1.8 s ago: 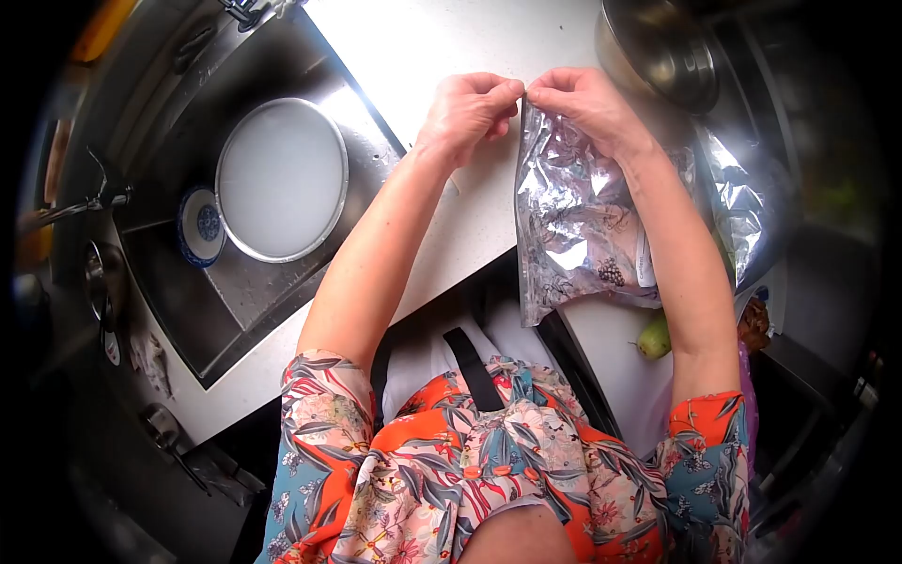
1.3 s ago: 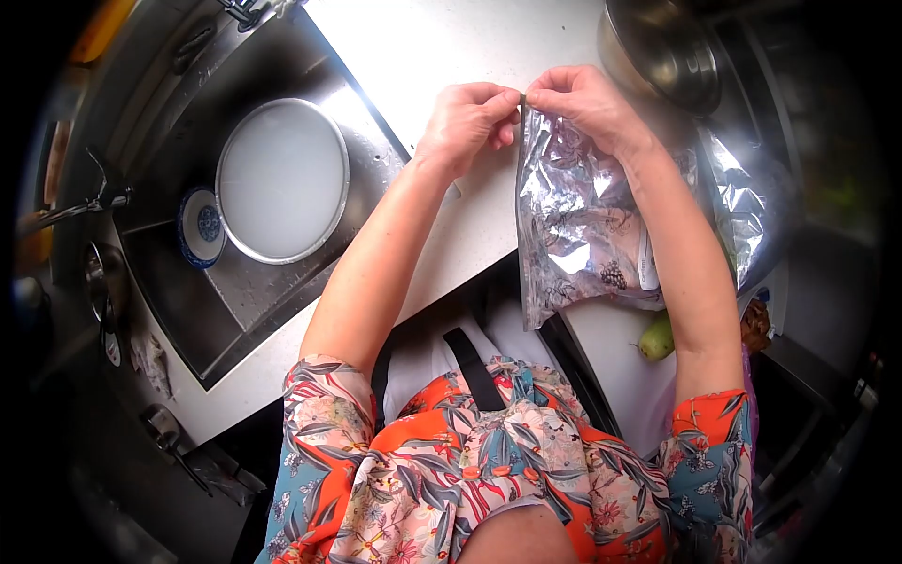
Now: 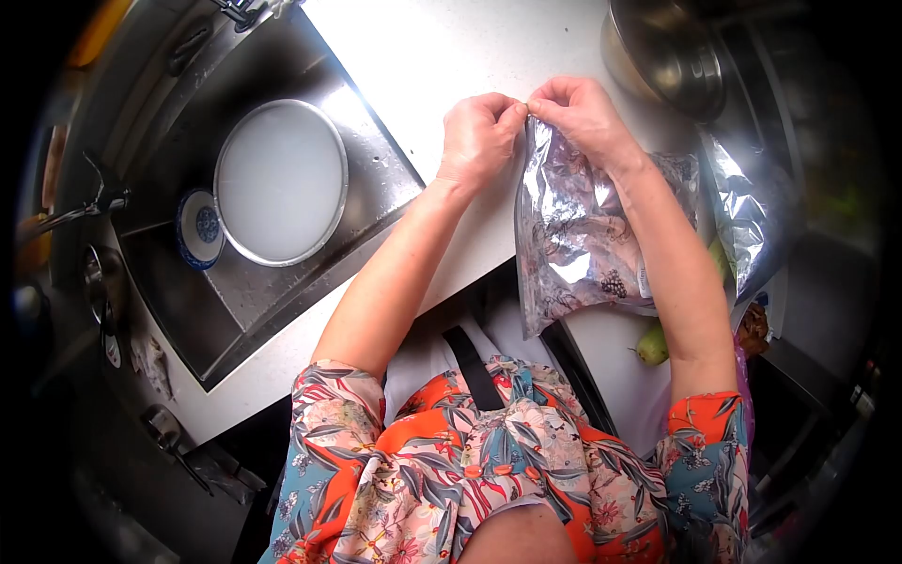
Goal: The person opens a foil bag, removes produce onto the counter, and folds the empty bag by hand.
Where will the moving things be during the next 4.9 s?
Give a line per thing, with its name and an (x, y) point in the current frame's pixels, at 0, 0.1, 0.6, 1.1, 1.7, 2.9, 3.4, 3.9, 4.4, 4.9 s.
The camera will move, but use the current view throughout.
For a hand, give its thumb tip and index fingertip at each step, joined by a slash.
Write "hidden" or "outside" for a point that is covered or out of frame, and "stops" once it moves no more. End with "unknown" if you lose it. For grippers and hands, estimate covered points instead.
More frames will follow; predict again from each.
silver foil zip bag with dark slider: (584, 226) (583, 226) (585, 225) (585, 224) (589, 219) (591, 244) stops
left hand: (521, 105)/(519, 114) (522, 105)/(520, 114) (526, 113)/(524, 126) (529, 122)/(530, 132) (526, 179)/(523, 183) (533, 205)/(530, 211) (540, 209)/(538, 212) (535, 210)/(538, 214) stops
right hand: (529, 105)/(530, 109) (526, 104)/(528, 108) (529, 98)/(530, 103) (533, 95)/(533, 100) (537, 98)/(535, 100) (529, 169)/(547, 184) (533, 182)/(552, 189) (539, 178)/(556, 186) stops

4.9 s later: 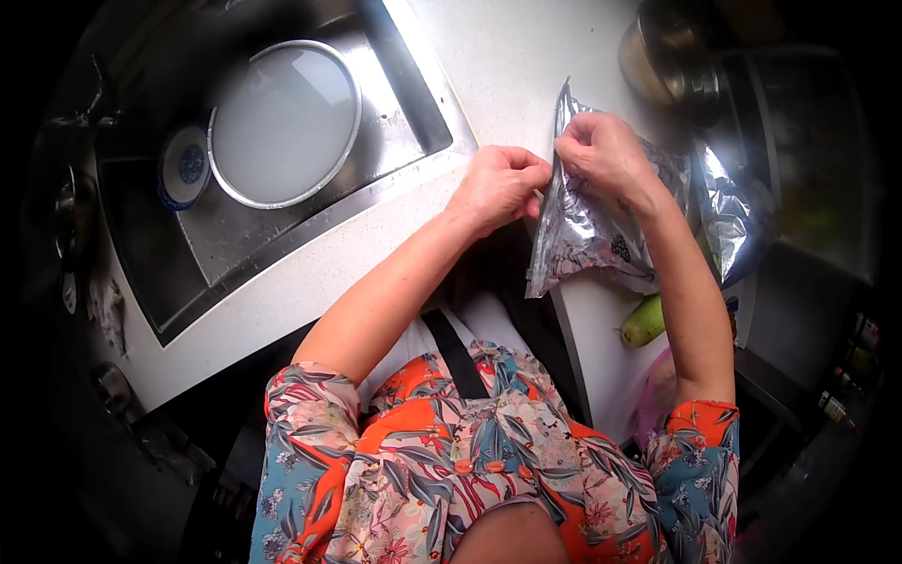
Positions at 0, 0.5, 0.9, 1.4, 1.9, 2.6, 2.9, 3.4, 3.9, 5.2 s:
silver foil zip bag with dark slider: (602, 216) (607, 202) (604, 197) (604, 196) (606, 195) (611, 197) (610, 197) (614, 199) (622, 213) (768, 315)
left hand: (550, 171)/(551, 178) (528, 276)/(522, 282) (525, 281)/(516, 284) (525, 291)/(517, 296) (537, 246)/(530, 252) (556, 197)/(548, 204) (548, 257)/(544, 262) (567, 274)/(556, 278) (546, 222)/(572, 211) (776, 297)/(786, 293)
right hand: (565, 144)/(572, 151) (535, 319)/(539, 327) (532, 297)/(530, 306) (533, 292)/(532, 299) (535, 298)/(532, 302) (550, 301)/(548, 316) (554, 295)/(551, 314) (581, 308)/(577, 327) (678, 305)/(674, 325) (770, 313)/(780, 299)

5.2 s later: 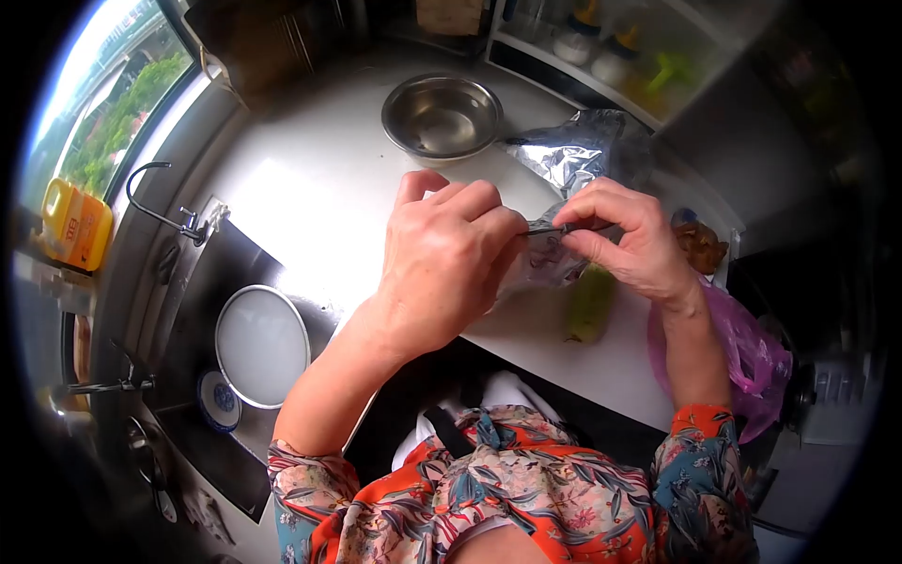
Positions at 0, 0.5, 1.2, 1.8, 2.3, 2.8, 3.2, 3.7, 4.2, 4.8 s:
silver foil zip bag with dark slider: (543, 254) (479, 271) (421, 292) (407, 307) (405, 316) (412, 312) (409, 309) (406, 305) (419, 290) (434, 288)
left hand: (518, 241)/(514, 232) (444, 289)/(430, 267) (395, 284)/(396, 271) (392, 286)/(382, 273) (394, 293)/(382, 283) (394, 290)/(386, 279) (393, 288)/(385, 272) (389, 291)/(381, 278) (388, 288)/(382, 273) (402, 293)/(397, 277)
right hand: (566, 242)/(562, 223) (550, 236)/(545, 219) (427, 268)/(419, 253) (413, 276)/(389, 264) (401, 286)/(400, 277) (424, 277)/(412, 269) (421, 277)/(417, 265) (428, 282)/(405, 271) (452, 266)/(437, 252) (471, 256)/(460, 242)

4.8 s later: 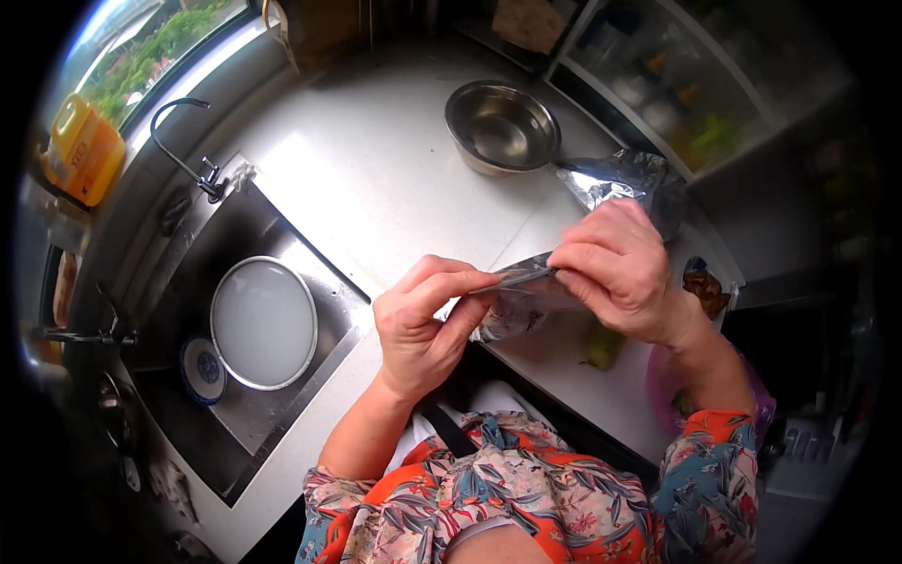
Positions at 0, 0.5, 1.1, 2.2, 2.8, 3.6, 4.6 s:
silver foil zip bag with dark slider: (524, 296) (538, 288) (525, 300) (502, 309) (517, 308) stops
left hand: (486, 296)/(490, 280) (494, 289)/(489, 268) (508, 288)/(504, 276) (508, 297)/(503, 273) (500, 292)/(498, 265) (471, 284)/(472, 266) (484, 297)/(486, 273)
right hand: (562, 272)/(561, 259) (582, 272)/(582, 259) (554, 284)/(553, 270) (521, 294)/(520, 278) (533, 288)/(534, 277) (527, 289)/(534, 281) (537, 283)/(533, 283)

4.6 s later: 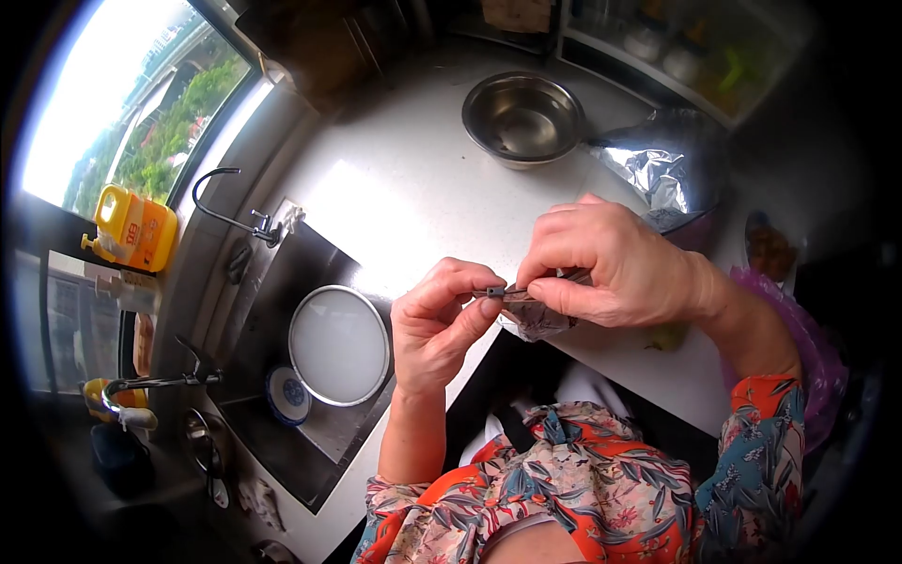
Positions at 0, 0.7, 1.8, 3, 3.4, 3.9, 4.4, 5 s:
silver foil zip bag with dark slider: (536, 313) (516, 325) (524, 324) (537, 290) (582, 267) (601, 254) (622, 251) (633, 257)
left hand: (500, 307)/(498, 284) (491, 301)/(482, 292) (498, 301)/(490, 284) (488, 293)/(480, 274) (480, 289)/(474, 273) (485, 300)/(477, 286) (538, 315)/(539, 308) (568, 304)/(560, 295)
right hand: (543, 289)/(542, 288) (512, 301)/(502, 287) (535, 286)/(527, 280) (591, 258)/(585, 252) (689, 226)/(690, 215) (574, 299)/(555, 308) (587, 280)/(569, 302) (591, 294)/(570, 317)

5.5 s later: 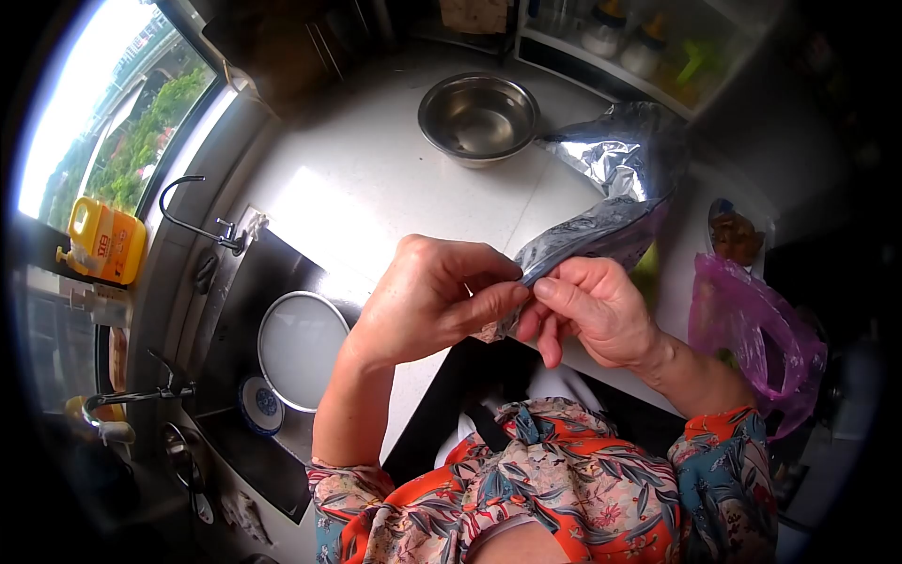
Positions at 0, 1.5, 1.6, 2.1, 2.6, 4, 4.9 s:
left hand: (516, 288)/(513, 284) (520, 293)/(515, 287) (519, 290)/(515, 284) (527, 289)/(521, 283) (529, 297)/(522, 287) (534, 298)/(534, 276) (523, 285)/(528, 276)

